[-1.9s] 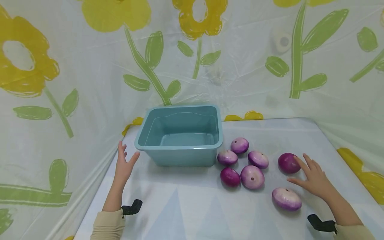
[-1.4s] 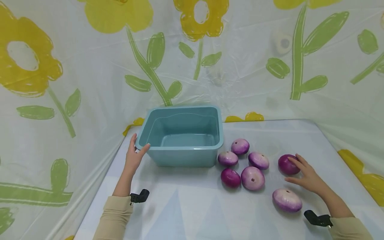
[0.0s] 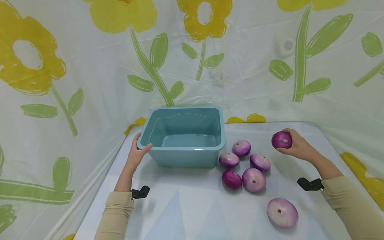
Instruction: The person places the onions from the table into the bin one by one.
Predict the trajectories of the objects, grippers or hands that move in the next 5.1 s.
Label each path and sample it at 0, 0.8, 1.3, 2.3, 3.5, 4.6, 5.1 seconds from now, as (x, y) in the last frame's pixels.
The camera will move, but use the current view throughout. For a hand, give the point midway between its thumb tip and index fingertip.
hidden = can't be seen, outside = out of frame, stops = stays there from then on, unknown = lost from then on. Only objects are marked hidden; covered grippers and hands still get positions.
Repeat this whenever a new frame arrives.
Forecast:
dark purple onion: (282, 141) (237, 111) (211, 116) (182, 140) stops
pale purple and white onion: (260, 163) (260, 163) (260, 163) (260, 163) (261, 160) (263, 120) (252, 107)
right hand: (280, 141) (235, 111) (207, 115) (251, 132) (260, 159) (262, 119) (250, 106)

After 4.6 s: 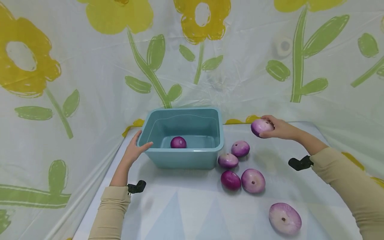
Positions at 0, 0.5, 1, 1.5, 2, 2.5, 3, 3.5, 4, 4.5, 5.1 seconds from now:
pale purple and white onion: (262, 128) (250, 113) (226, 115) (204, 118) (204, 151) stops
large pale purple onion: (253, 181) (253, 181) (253, 181) (253, 181) (253, 181) (253, 181) (253, 181) (248, 188) (250, 180) (252, 167) (250, 144)
right hand: (261, 127) (247, 112) (222, 115) (200, 116) (208, 118) (237, 139) (246, 173) (245, 184) (247, 177) (249, 164) (246, 143)

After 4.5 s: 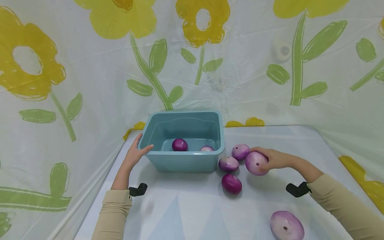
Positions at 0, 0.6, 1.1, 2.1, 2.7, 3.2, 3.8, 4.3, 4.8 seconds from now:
large pale purple onion: (257, 163) (254, 140) (243, 126) (210, 119) (199, 144) stops
right hand: (253, 161) (249, 139) (239, 124) (206, 116) (216, 115) (235, 124) (241, 146) (241, 151) (241, 152)

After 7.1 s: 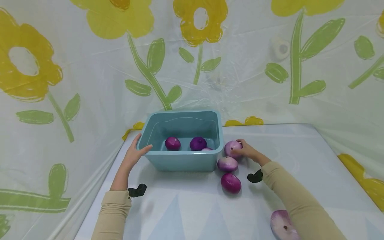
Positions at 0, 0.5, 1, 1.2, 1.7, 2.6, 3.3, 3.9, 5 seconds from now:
pale purple onion: (234, 149) (236, 149) (241, 140) (242, 134) (240, 123) (212, 115) (185, 148) stops
right hand: (234, 147) (236, 146) (240, 137) (242, 131) (239, 119) (214, 111) (227, 119) (263, 163) (279, 221)

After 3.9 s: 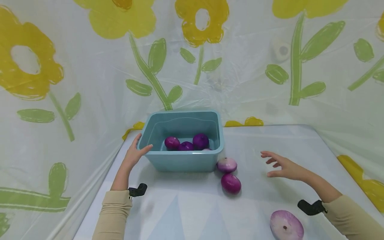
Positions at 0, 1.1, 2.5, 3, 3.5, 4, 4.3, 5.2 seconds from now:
large flat whitish purple onion: (287, 225) (283, 224) (269, 164) (256, 147) (244, 137) (233, 128) (226, 125) (165, 150)
right hand: (263, 164) (279, 221) (263, 164) (250, 147) (238, 136) (228, 127) (221, 123) (225, 122)

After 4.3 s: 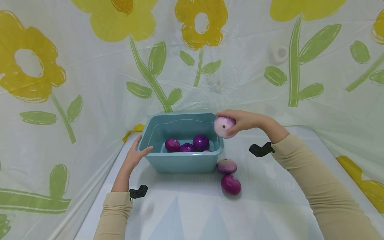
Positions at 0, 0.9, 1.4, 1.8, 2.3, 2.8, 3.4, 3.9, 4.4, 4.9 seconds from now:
large flat whitish purple onion: (225, 127) (165, 152) stops
dark purple onion: (231, 185) (231, 185) (231, 185) (231, 185) (229, 185) (228, 188) (234, 176) (242, 159) (246, 149) (241, 134)
right hand: (220, 125) (225, 123) (232, 148) (229, 176) (226, 190) (225, 192) (231, 178) (238, 162) (242, 151) (238, 138)

